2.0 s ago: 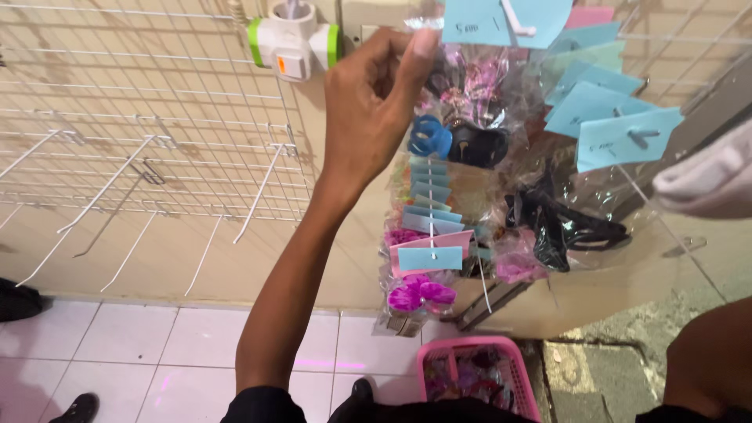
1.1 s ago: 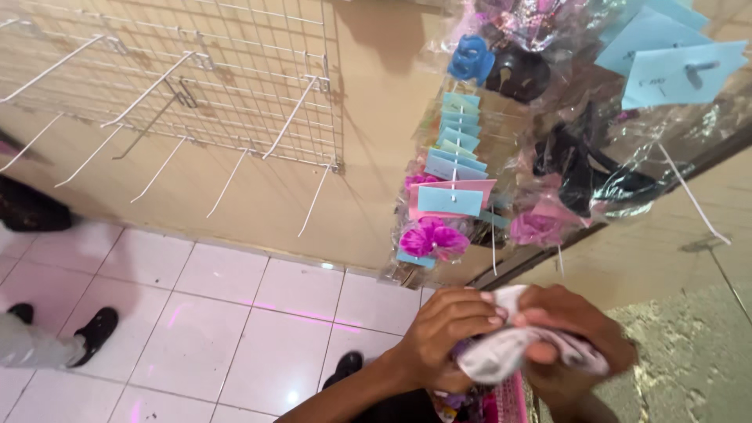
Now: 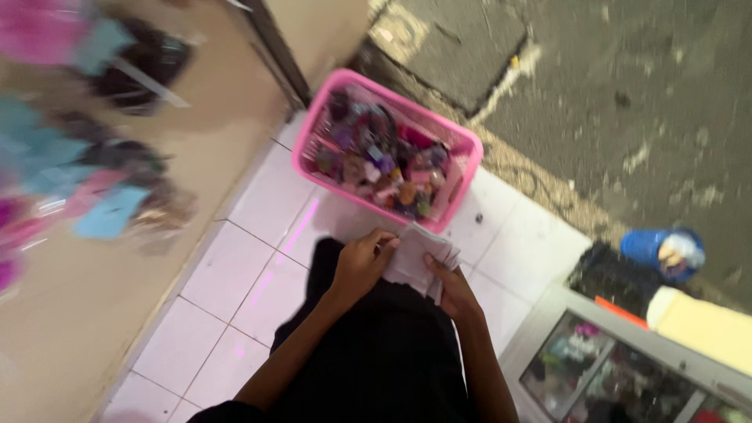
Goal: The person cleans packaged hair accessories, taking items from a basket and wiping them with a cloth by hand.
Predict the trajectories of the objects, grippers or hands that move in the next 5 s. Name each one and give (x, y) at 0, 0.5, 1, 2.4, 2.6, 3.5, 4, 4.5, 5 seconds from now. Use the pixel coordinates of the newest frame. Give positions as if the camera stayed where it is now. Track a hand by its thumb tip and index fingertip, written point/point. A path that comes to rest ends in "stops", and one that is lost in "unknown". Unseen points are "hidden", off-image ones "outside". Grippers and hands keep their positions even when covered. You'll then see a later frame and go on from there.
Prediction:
white folded cloth: (419, 258) (400, 237) (382, 225) (427, 234) (431, 249) (383, 262) (366, 226) (331, 285) (254, 304)
yellow hair clip packet with pink card: hidden (380, 217) (380, 217) (420, 206) (427, 215) (377, 232) (344, 232) (314, 223) (193, 288)
left hand: (400, 248)/(394, 243) (363, 221)/(359, 222) (358, 205)/(352, 203) (400, 215)/(404, 191) (417, 213)/(418, 212) (371, 267)/(375, 244) (357, 249)/(363, 231) (339, 250)/(330, 231) (269, 312)/(242, 295)
right hand: (430, 260)/(424, 248) (404, 234)/(400, 236) (378, 228)/(381, 226) (418, 222)/(428, 203) (425, 232)/(436, 214) (385, 274)/(381, 251) (356, 239)/(354, 225) (317, 278)/(315, 271) (189, 320)/(180, 307)

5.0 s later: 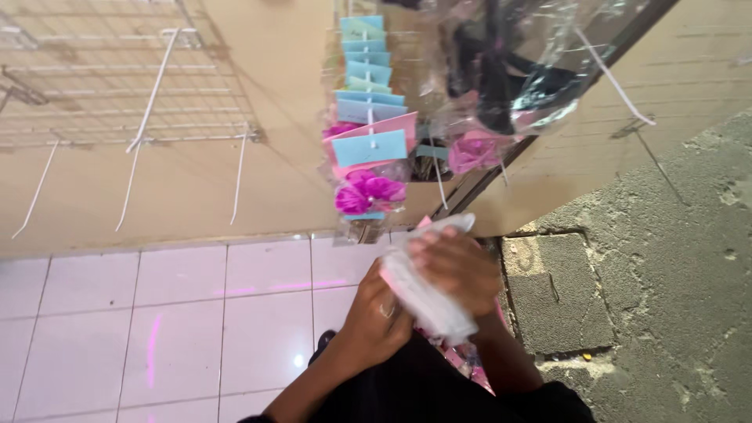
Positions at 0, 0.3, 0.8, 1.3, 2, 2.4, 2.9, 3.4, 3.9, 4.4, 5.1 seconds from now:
white folded cloth: (425, 288) (393, 286) (352, 354) (364, 330) (442, 252) (372, 286) (380, 297) (426, 323) (459, 288) (402, 361) (412, 313)
yellow hair clip packet with pink card: (417, 235) (379, 254) (387, 275) (386, 260) (379, 278) (369, 310) (365, 299) (359, 259) (360, 264) (395, 300) (361, 314)
left hand: (416, 304)/(423, 274) (384, 298)/(384, 248) (371, 316)/(383, 275) (380, 321)/(378, 267) (370, 279)/(382, 264) (364, 278)/(384, 278) (371, 268)/(394, 269) (323, 256)/(370, 252) (316, 260)/(365, 247) (336, 317)/(395, 331) (324, 317)/(370, 291)
right hand: (378, 249)/(380, 235) (382, 283)/(378, 269) (362, 328)/(359, 308) (361, 324)/(363, 298) (442, 266)/(442, 246) (362, 283)/(374, 255) (369, 299)/(377, 280) (392, 359)/(404, 351) (462, 307)/(450, 285) (385, 355)/(393, 336) (406, 315)/(418, 288)

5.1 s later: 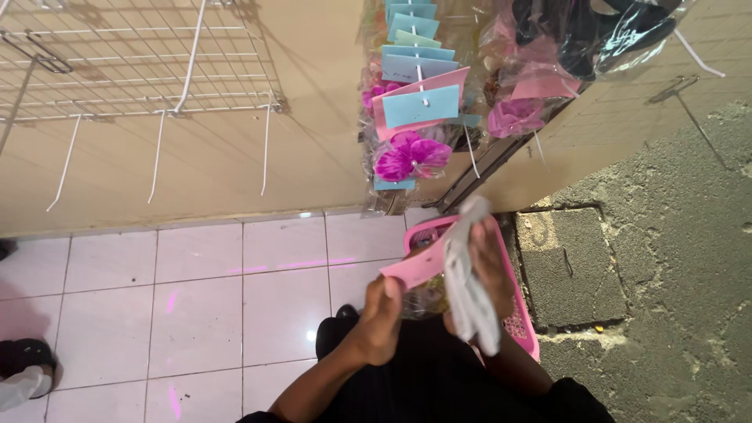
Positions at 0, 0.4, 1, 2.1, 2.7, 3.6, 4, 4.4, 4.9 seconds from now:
white folded cloth: (468, 280) (440, 291) (445, 278) (465, 222) (422, 257) (435, 274) (438, 287) (465, 264) (464, 253)
yellow hair clip packet with pink card: (421, 280) (404, 259) (402, 269) (402, 235) (422, 205) (392, 220) (399, 243) (396, 261) (398, 237)
left hand: (393, 280)/(431, 257) (379, 267)/(425, 257) (365, 255)/(416, 248) (375, 238)/(405, 235) (397, 267)/(425, 217) (353, 230)/(392, 210) (346, 249)/(396, 218) (321, 267)/(370, 217) (336, 240)/(372, 206)
right hand: (462, 282)/(474, 255) (435, 282)/(443, 266) (445, 270)/(459, 246) (456, 235)/(454, 223) (410, 273)/(417, 260) (429, 279)/(437, 277) (431, 296)/(439, 287) (435, 250)/(447, 219) (430, 270)/(433, 224)

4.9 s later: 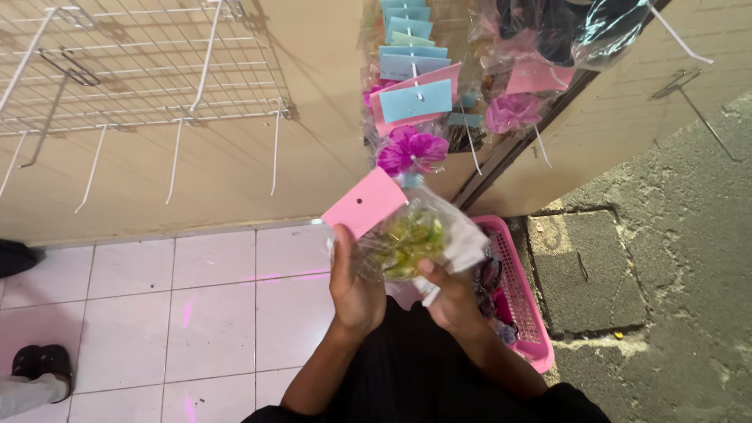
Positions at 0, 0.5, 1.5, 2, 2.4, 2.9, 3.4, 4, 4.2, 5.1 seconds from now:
white folded cloth: (461, 247) (415, 284) (434, 269) (389, 275) (428, 284) (423, 281) (444, 240) (391, 221) (395, 262) (412, 242)
yellow hair clip packet with pink card: (394, 229) (391, 210) (394, 273) (358, 254) (358, 260) (373, 295) (387, 240) (368, 188) (373, 196) (379, 188)
left hand: (331, 229)/(367, 197) (362, 210)/(388, 203) (390, 267)/(408, 261) (366, 271)/(385, 257) (325, 255)/(351, 254) (348, 293)/(371, 268) (359, 250)/(377, 249) (356, 224)/(385, 200) (336, 212)/(369, 186) (328, 188)/(374, 166)
right hand: (427, 262)/(430, 220) (416, 292)/(418, 283) (424, 266)/(437, 243) (397, 280)/(409, 245) (424, 271)/(427, 246) (422, 277)/(418, 247) (427, 254)/(425, 237) (390, 246)/(388, 221) (385, 264)/(385, 258) (398, 257)/(402, 262)

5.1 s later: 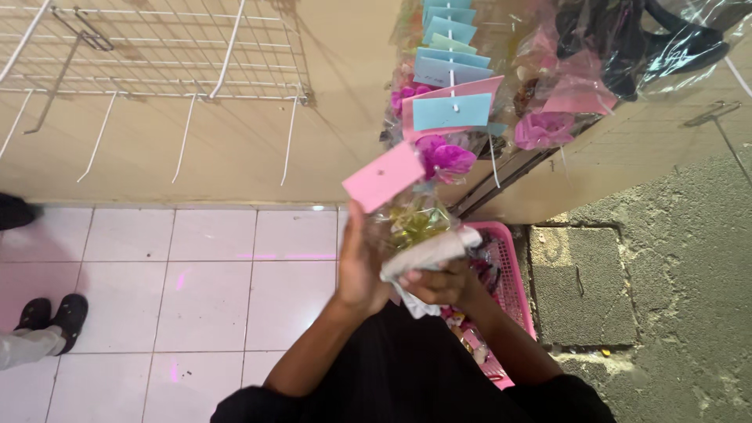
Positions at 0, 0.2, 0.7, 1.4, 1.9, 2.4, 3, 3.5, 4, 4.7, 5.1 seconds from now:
white folded cloth: (425, 261) (466, 261) (481, 225) (454, 262) (501, 242) (453, 304) (493, 330) (614, 313) (577, 283) (580, 249) (585, 230)
yellow hair clip packet with pink card: (402, 209) (402, 208) (397, 212) (468, 201) (473, 254) (432, 255) (549, 298) (636, 257) (670, 213) (687, 164) (668, 155)
left hand: (351, 205)/(399, 185) (341, 207)/(391, 176) (342, 222)/(378, 191) (467, 266)/(474, 241) (459, 293)/(487, 248) (432, 271)/(439, 245) (503, 279)/(502, 226) (571, 235)/(580, 240) (633, 194)/(626, 180) (641, 155)/(646, 144) (631, 183)/(635, 167)
right hand: (409, 274)/(413, 280) (438, 265)/(456, 257) (491, 234)/(479, 214) (446, 269)/(445, 253) (455, 265)/(474, 243) (429, 333)/(445, 306) (521, 313)/(551, 307) (593, 291)/(619, 305) (616, 264)/(588, 241) (617, 231)/(587, 213) (589, 219)/(573, 222)

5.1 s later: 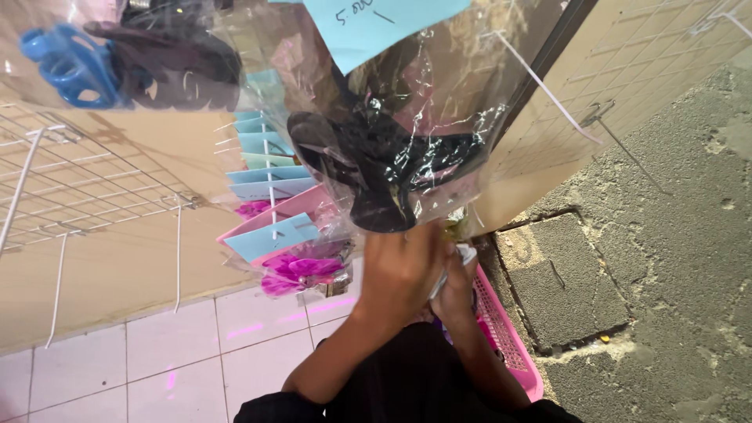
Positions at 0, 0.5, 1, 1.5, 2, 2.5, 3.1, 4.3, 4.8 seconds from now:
white folded cloth: (456, 261) (438, 355) outside outside outside (437, 394) (433, 383) outside (329, 394)
yellow hair clip packet with pink card: (452, 206) (484, 205) stops
clear accessory packet with pink card: hidden hidden (459, 371) (459, 371) (459, 371) (459, 371) (446, 372) (381, 405) (321, 387)
left hand: (438, 238)/(431, 225) (501, 303)/(514, 275) outside/(479, 408) outside (424, 366)/(425, 354) (422, 380)/(417, 367) (436, 368)/(449, 364) (376, 406)/(385, 406) (311, 422)/(315, 411)
right hand: (453, 251)/(446, 254) (454, 319)/(467, 298) outside outside (457, 411)/(457, 405) (454, 388)/(454, 385) (447, 380)/(448, 376) outside (322, 417)/(327, 387)

